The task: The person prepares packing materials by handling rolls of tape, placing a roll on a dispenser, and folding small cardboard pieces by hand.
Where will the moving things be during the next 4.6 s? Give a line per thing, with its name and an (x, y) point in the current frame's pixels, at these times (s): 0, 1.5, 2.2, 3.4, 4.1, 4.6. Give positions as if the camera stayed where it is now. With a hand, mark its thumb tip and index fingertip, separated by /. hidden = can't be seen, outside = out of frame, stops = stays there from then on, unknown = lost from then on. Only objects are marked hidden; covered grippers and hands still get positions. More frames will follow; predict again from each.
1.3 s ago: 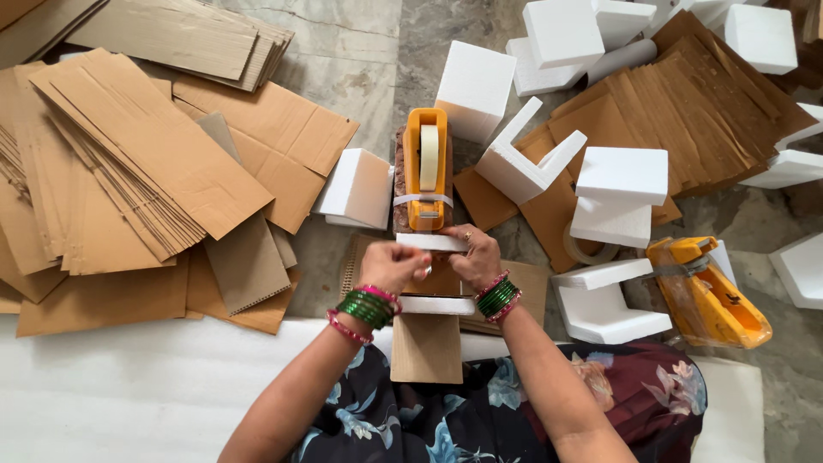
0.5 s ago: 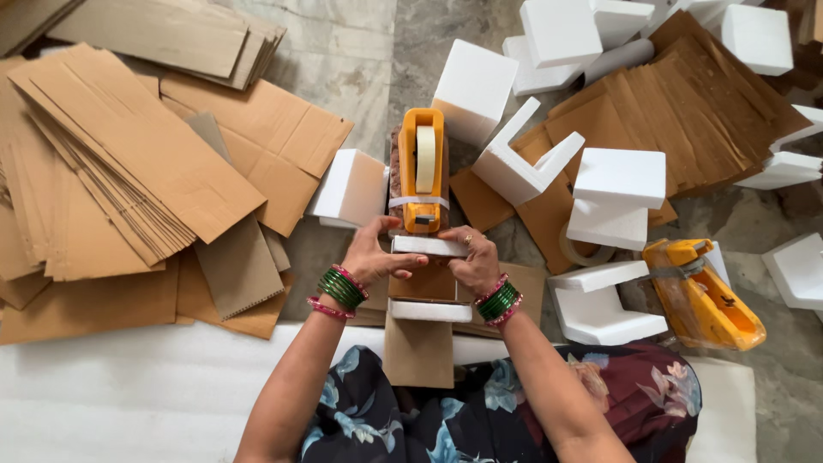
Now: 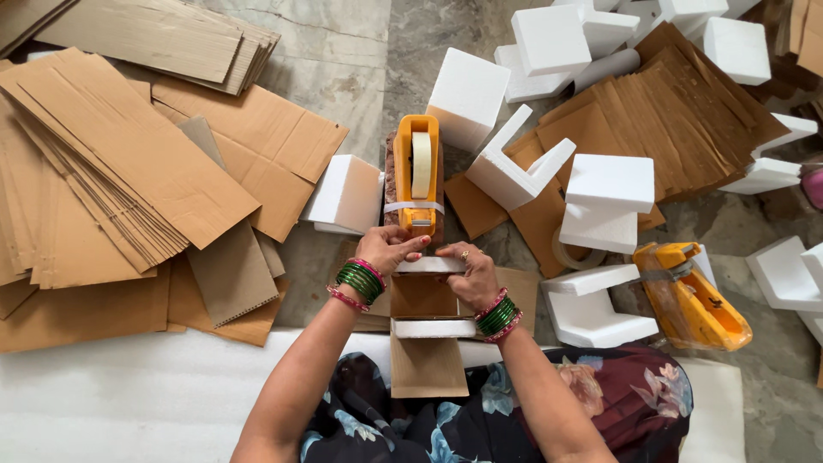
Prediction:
U-shaped foam piece lined and wrapped with cardboard: (430, 296) (427, 294) (415, 304) (426, 293) (416, 290) (418, 288)
left hand: (425, 239)/(415, 243) (392, 327)/(382, 296) (396, 290)/(395, 252) (412, 269)/(416, 250) (398, 258)/(402, 245) (397, 259)/(404, 243)
right hand: (446, 277)/(438, 253) (452, 276)/(454, 258) (451, 330)/(453, 329) (431, 272)/(448, 250) (426, 202)/(428, 206) (437, 276)/(437, 277)

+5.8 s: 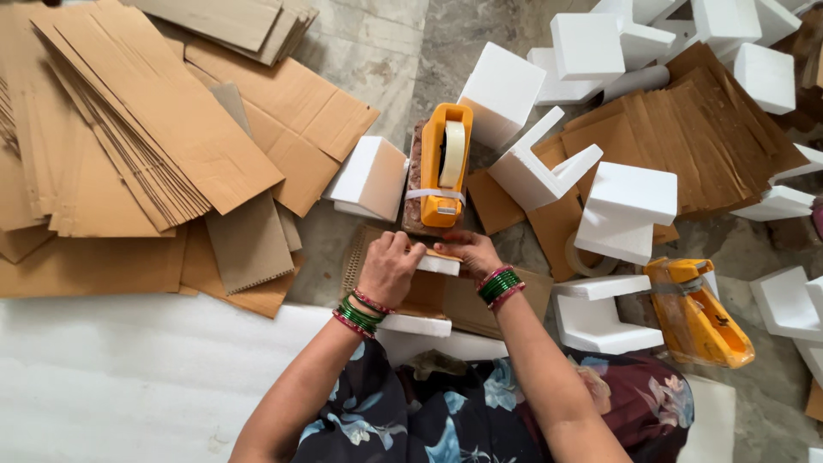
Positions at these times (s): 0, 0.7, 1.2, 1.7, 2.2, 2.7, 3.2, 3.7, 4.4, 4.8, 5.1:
U-shaped foam piece lined and wrapped with cardboard: (420, 292) (431, 285) (432, 284) (431, 279) (432, 281) (433, 297) (431, 298) (450, 295) (424, 273) stops
left hand: (408, 260)/(421, 247) (435, 240)/(414, 218) (442, 204)/(435, 210) (420, 268)/(415, 270) (420, 257)/(398, 229) (434, 237)/(418, 242) (427, 253)/(418, 255) (397, 262)/(390, 269) (403, 278)/(381, 226) (419, 232)/(394, 212) (437, 201)/(430, 200)
right hand: (441, 247)/(447, 241) (454, 267)/(448, 244) (451, 267)/(450, 245) (456, 262)/(450, 240) (457, 263)/(449, 241) (459, 281)/(452, 257) (462, 285)/(452, 261) (489, 297)/(502, 278) (435, 267)/(467, 230) (439, 262)/(460, 237) (438, 263)/(458, 239)

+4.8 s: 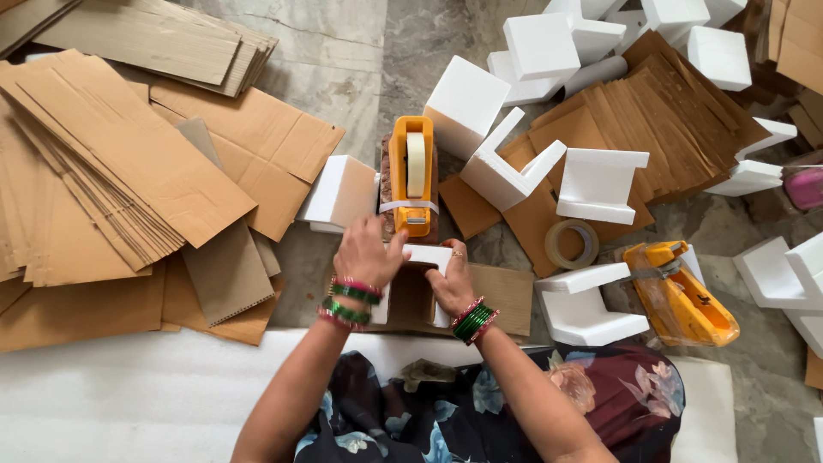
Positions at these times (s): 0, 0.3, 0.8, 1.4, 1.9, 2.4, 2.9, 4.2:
U-shaped foam piece lined and wrapped with cardboard: (414, 280) (411, 284) (405, 278) (401, 279) (402, 279) (404, 283) (412, 300) (421, 321)
left hand: (405, 243)/(378, 227) (419, 210)/(413, 211) (418, 289)/(414, 284) (409, 282)/(403, 276) (407, 259)/(416, 261) (421, 287)/(419, 285) (406, 233)/(384, 228) (352, 298)/(346, 294)
right hand: (431, 270)/(448, 243) (429, 271)/(445, 245) (427, 270)/(441, 242) (426, 272)/(439, 243) (428, 271)/(442, 242) (430, 272)/(437, 245) (434, 281)/(438, 256) (455, 304)/(466, 278)

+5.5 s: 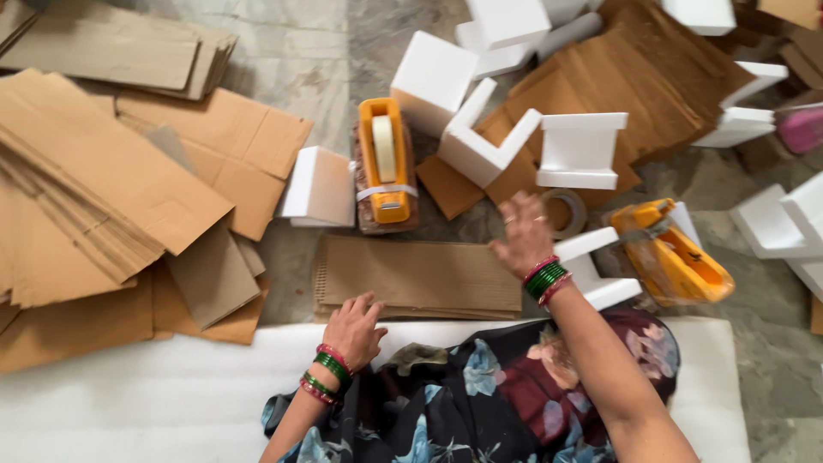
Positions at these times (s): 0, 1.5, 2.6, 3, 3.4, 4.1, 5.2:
white U-shaped foam piece: (580, 150) (404, 274) (422, 268) (425, 270) (422, 271) (414, 268) (403, 271)
grey-brown corrugated cardboard strip: (419, 274) (418, 277) (401, 272) (382, 271) (374, 274) (407, 273) (401, 274)
left hand: (384, 334)/(383, 305) (383, 293)/(356, 260) (414, 298)/(379, 263) (359, 294)/(317, 265) (365, 292)/(319, 268) (413, 344)/(403, 274) (384, 266)/(348, 244)
right hand: (497, 242)/(506, 206) (486, 289)/(520, 263) (437, 271)/(468, 240) (440, 270)/(467, 237) (438, 274)/(462, 240) (433, 272)/(453, 239) (413, 270)/(442, 223)

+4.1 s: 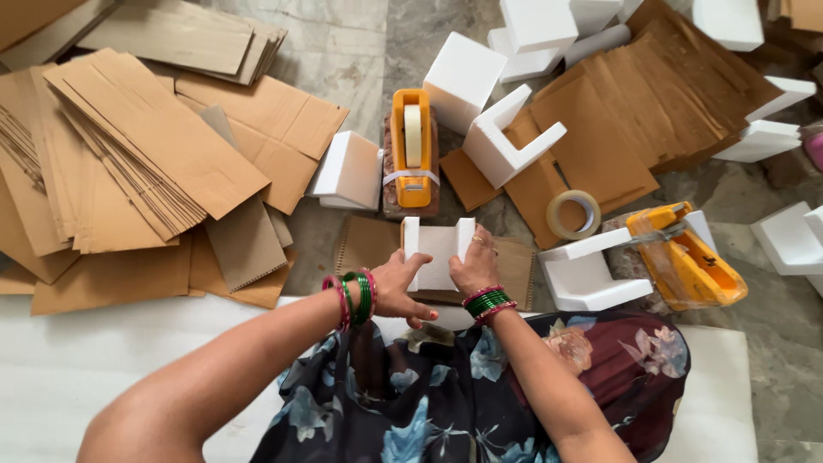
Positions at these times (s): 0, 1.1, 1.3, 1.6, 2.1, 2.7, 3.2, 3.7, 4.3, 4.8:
white U-shaped foam piece: (437, 255) (430, 251) (427, 246) (430, 245) (429, 244) (421, 254) (423, 258) (415, 253) (489, 225) (477, 214)
small brown cardboard sheet: (598, 154) (598, 154) (598, 154) (598, 154) (598, 154) (598, 154) (598, 154) (602, 143) (485, 200) (475, 240)
left hand: (434, 317)/(428, 252) (410, 244)/(378, 220) (415, 237)/(391, 222) (412, 231)/(390, 213) (421, 230)/(390, 212) (508, 215)/(506, 204) (584, 192)/(607, 168) (614, 168)/(621, 162) (478, 158)/(465, 144) (465, 235)/(447, 220)
right hand: (457, 257)/(478, 227) (438, 251)/(468, 208) (434, 249)/(465, 207) (431, 250)/(467, 208) (437, 246)/(469, 206) (431, 253)/(450, 222) (434, 283)/(449, 245) (432, 283)/(451, 243) (474, 223)/(512, 197) (459, 220)/(483, 197)

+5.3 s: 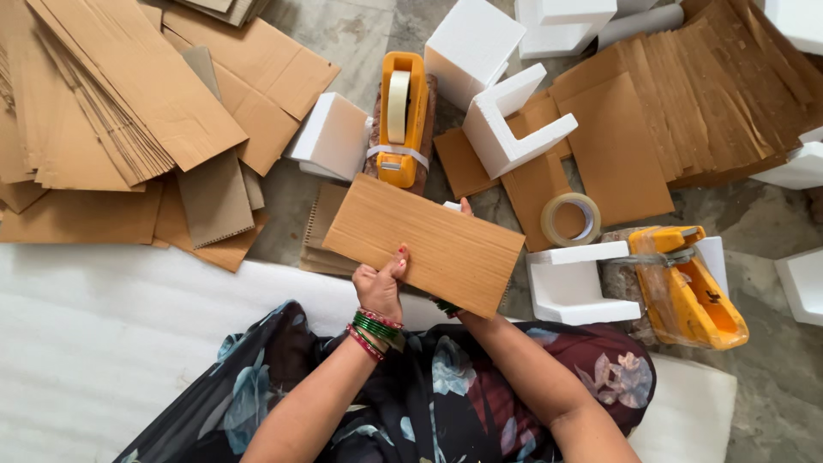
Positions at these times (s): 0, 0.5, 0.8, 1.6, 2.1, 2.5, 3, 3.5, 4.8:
white U-shaped foam piece: (447, 212) (415, 233) (412, 234) (443, 229) (442, 224) (445, 227) (445, 219) (414, 245) (415, 241)
small brown cardboard sheet: (423, 244) (430, 246) (419, 243) (409, 241) (405, 242) (398, 237) (415, 237) (417, 244) (414, 244)
left hand: (401, 251)/(383, 269) (409, 249)/(410, 252) (411, 260)/(395, 249) (388, 247)/(369, 244) (397, 308)/(420, 247) (420, 265)/(420, 231) (437, 266)/(425, 229) (450, 281)/(427, 230) (436, 295)/(424, 241)
right hand: (439, 242)/(460, 207) (415, 247)/(466, 204) (432, 228)/(463, 198) (413, 245)/(464, 204) (424, 229)/(462, 202) (426, 232)/(464, 202) (435, 233)/(445, 210) (448, 234)/(459, 205) (434, 221)/(453, 208)

